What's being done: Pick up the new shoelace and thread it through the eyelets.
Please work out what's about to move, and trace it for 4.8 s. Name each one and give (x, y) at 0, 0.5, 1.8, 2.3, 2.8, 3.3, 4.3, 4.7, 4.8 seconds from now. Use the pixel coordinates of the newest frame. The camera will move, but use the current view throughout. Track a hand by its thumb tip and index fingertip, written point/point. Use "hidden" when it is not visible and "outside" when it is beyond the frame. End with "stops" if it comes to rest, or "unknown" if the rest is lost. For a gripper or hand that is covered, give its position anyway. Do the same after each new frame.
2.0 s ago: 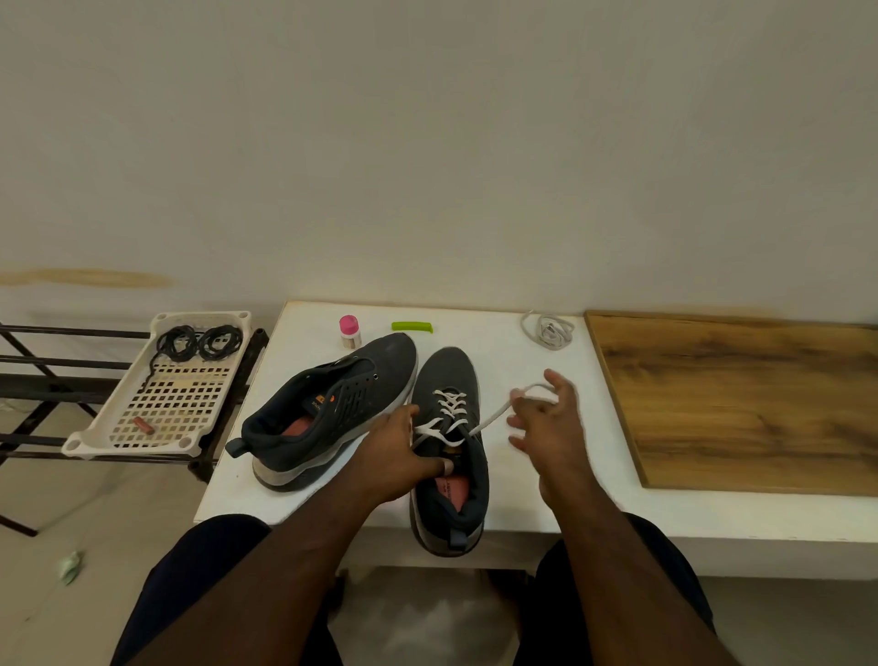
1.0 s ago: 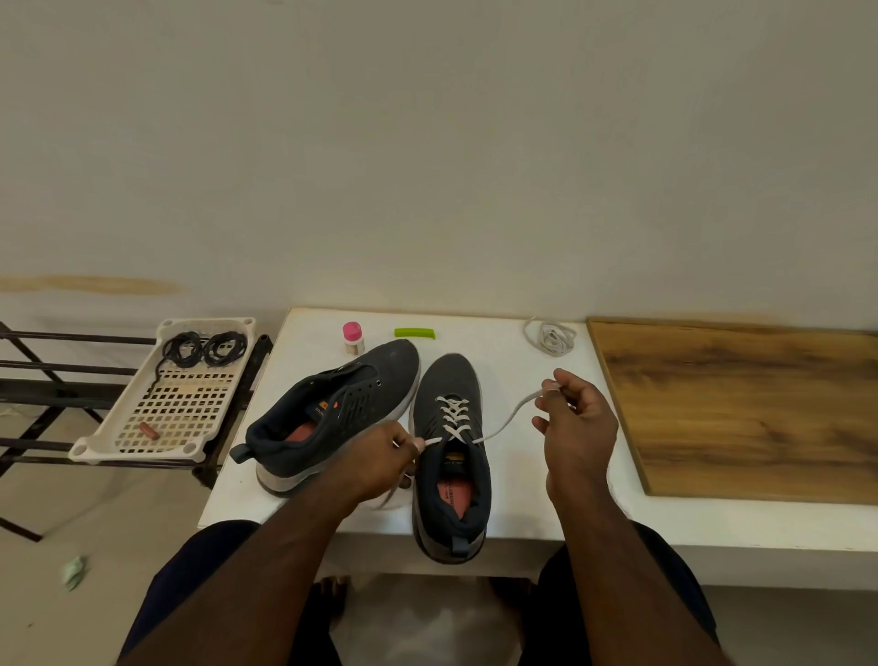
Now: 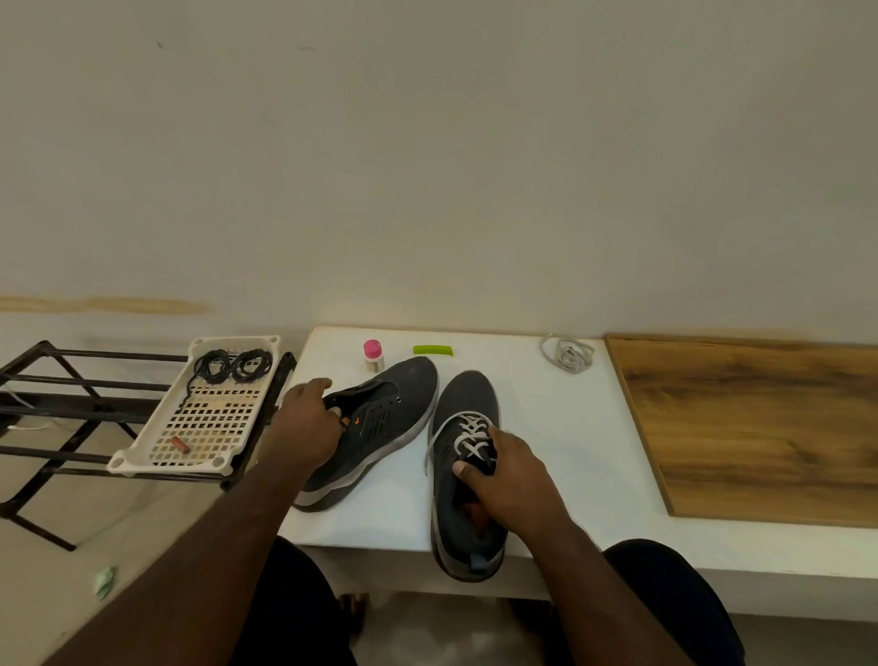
dark grey sneaker: (465, 471) (447, 470) (327, 436) stops
dark grey sneaker: (365, 428) (340, 409) (469, 457) (480, 456) (481, 451) (481, 459) stops
new white shoelace: (569, 354) (569, 354) (569, 354) (569, 354) (522, 371) (479, 405) (465, 426) (487, 407) (496, 404)
left hand: (335, 409)/(323, 379) (284, 397)/(293, 390) (451, 473)/(436, 456) (475, 429)/(453, 425) (457, 399)/(461, 409) (385, 385)/(396, 384) (405, 393)/(417, 397) (483, 438)/(474, 415) (489, 434)/(480, 415)
right hand: (458, 461)/(491, 425) (465, 462)/(464, 431) (477, 466)/(483, 444) (560, 388)/(567, 369) (527, 382)/(522, 374) (565, 378)/(561, 373) (508, 408)/(505, 391) (510, 398)/(504, 401) (518, 389)/(510, 391)

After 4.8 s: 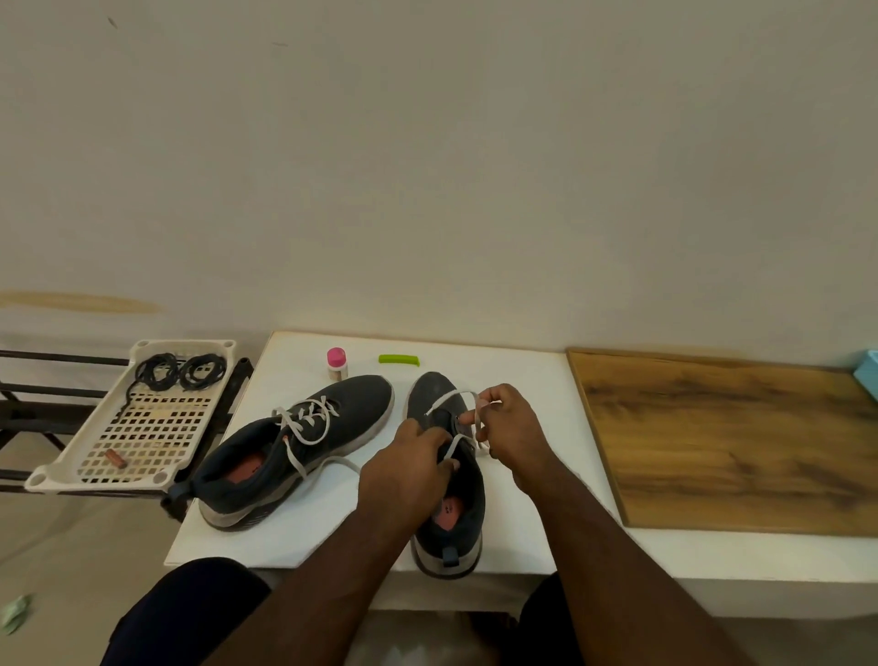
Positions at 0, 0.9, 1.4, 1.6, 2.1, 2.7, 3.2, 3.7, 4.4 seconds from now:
dark grey sneaker: (447, 474) (447, 474) (447, 474) (447, 474) (447, 474) (447, 474) (447, 474) (448, 470) (433, 491)
new white shoelace: (464, 419) (434, 430) (458, 415) (449, 388) (496, 429) (500, 438) (496, 424) (560, 440) (548, 440)
left hand: (456, 449)/(447, 430) (412, 384)/(426, 389) (452, 408)/(449, 429) (353, 367)/(366, 383) (483, 387)/(488, 409) (447, 393)/(455, 377) (472, 427)/(482, 410) (438, 425)/(450, 423) (436, 432)/(440, 426)
right hand: (485, 403)/(478, 405) (455, 434)/(446, 435) (481, 393)/(467, 400) (543, 396)/(532, 402) (496, 432)/(499, 357) (520, 412)/(518, 410) (509, 380)/(500, 377) (487, 419)/(479, 416) (458, 431)/(459, 421)

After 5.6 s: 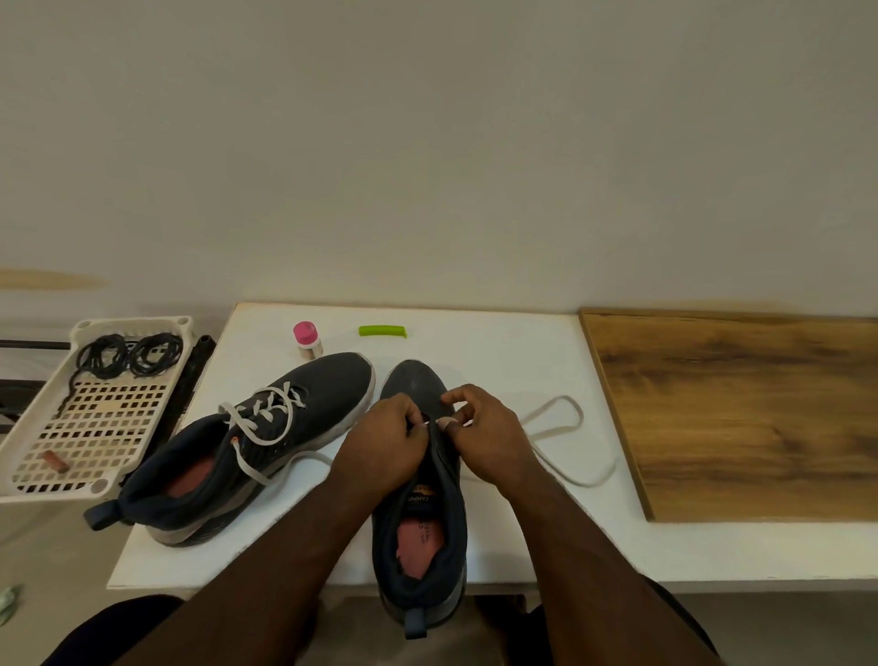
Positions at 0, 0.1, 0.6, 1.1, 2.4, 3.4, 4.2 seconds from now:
new white shoelace: (557, 433) (558, 433) (553, 432) (542, 435) (530, 434) (520, 439) (513, 432)
left hand: (417, 418)/(416, 428) (408, 413)/(406, 423) (415, 437)/(401, 418) (390, 432)/(393, 431) (380, 423)/(386, 424) (336, 404)/(352, 402) (372, 419)/(345, 421)
right hand: (444, 416)/(443, 402) (438, 413)/(436, 399) (424, 408)/(417, 407) (418, 426)/(415, 432) (408, 420)/(402, 428) (382, 479)/(384, 448) (383, 480)/(385, 449)

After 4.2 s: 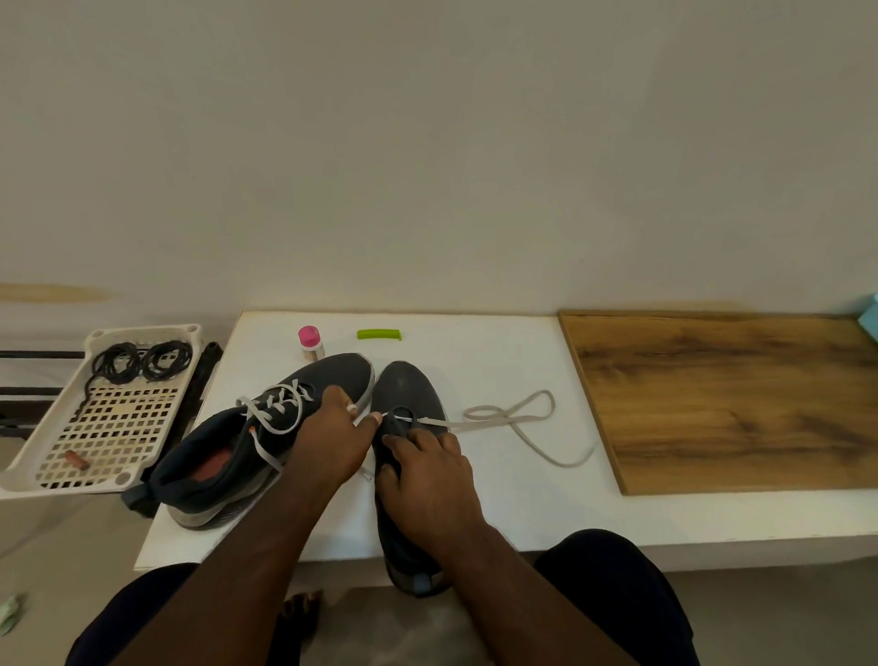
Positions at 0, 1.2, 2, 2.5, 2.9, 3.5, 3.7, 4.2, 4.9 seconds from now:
new white shoelace: (501, 416) (471, 419) (459, 414) (451, 411) (445, 404) (434, 405) (411, 411) stops
left hand: (375, 409)/(351, 412) (364, 375)/(368, 404) (381, 364)/(383, 376) (388, 376)/(360, 362) (377, 419)/(369, 412) (380, 430)/(384, 441) (396, 414)/(401, 424) (404, 414)/(406, 416) (406, 400)/(410, 421)
right hand: (387, 461)/(387, 436) (390, 461)/(389, 435) (391, 458)/(389, 435) (562, 445)/(560, 445) (532, 451)/(540, 447) (488, 424)/(484, 409) (433, 420)/(433, 404) (407, 431)/(406, 413) (411, 423)/(413, 412)

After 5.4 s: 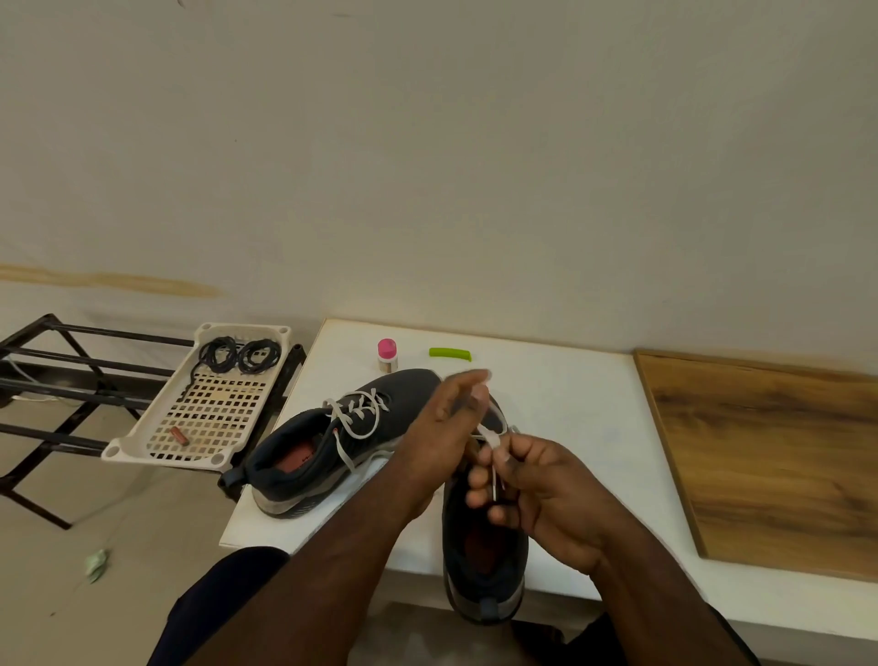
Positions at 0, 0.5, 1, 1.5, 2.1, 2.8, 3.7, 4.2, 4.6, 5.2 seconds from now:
new white shoelace: (491, 439) (512, 454) (509, 444) (492, 439) (504, 439) (523, 421) (517, 437) (518, 440) (518, 442) (532, 440)
left hand: (483, 386)/(493, 393) (495, 420)/(489, 441) (513, 445)/(504, 461) (484, 467)/(483, 438) (497, 460)/(489, 423) (504, 432)/(501, 434) (489, 429)/(493, 393) (472, 386)/(469, 388) (482, 432)/(472, 422) (497, 457)/(480, 431)
right hand: (492, 449)/(473, 458) (536, 456)/(520, 472) (528, 431)/(521, 442) (507, 421)/(478, 437) (521, 446)/(522, 429) (549, 391)/(533, 397) (565, 398)/(569, 387) (580, 475)/(569, 443) (579, 451)/(592, 445) (636, 336)/(647, 317)

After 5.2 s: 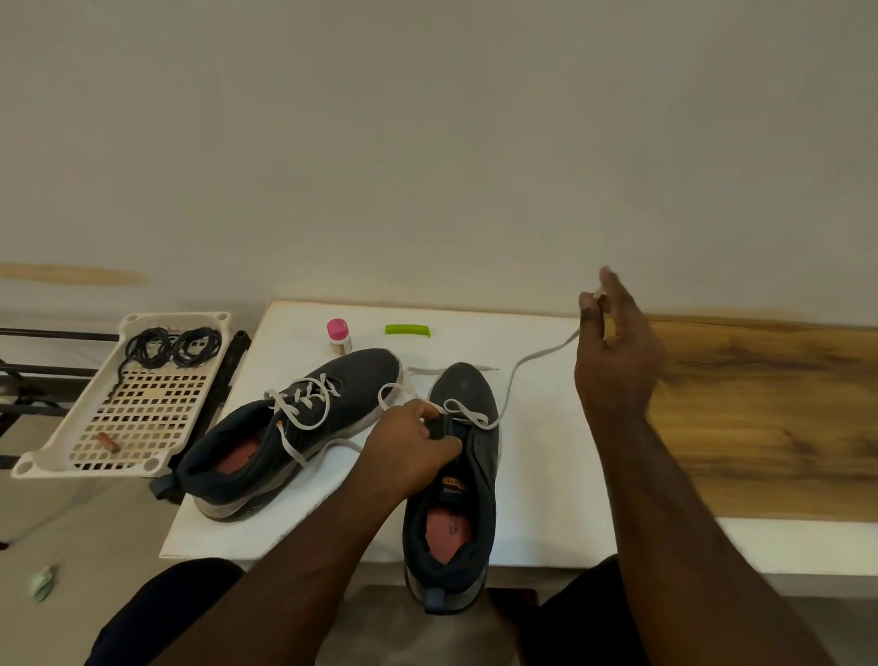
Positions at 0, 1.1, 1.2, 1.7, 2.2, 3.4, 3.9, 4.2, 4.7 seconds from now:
new white shoelace: (491, 417) (493, 423) (494, 427) (459, 417) (439, 416) (432, 410) (432, 410) (432, 410) (534, 457)
left hand: (456, 439)/(439, 412) (461, 434)/(442, 412) (461, 435)/(442, 413) (440, 425)/(435, 430) (427, 420)/(435, 427) (417, 426)/(437, 425) (424, 418)/(442, 422) (428, 419)/(442, 420) (418, 419)/(427, 425)
right hand: (594, 301)/(604, 280) (564, 385)/(567, 391) (557, 366)/(554, 350) (473, 406)/(469, 415) (453, 425)/(453, 436) (448, 422)/(444, 434) (449, 423)/(446, 433) (451, 422)/(448, 423) (429, 446)/(426, 427)

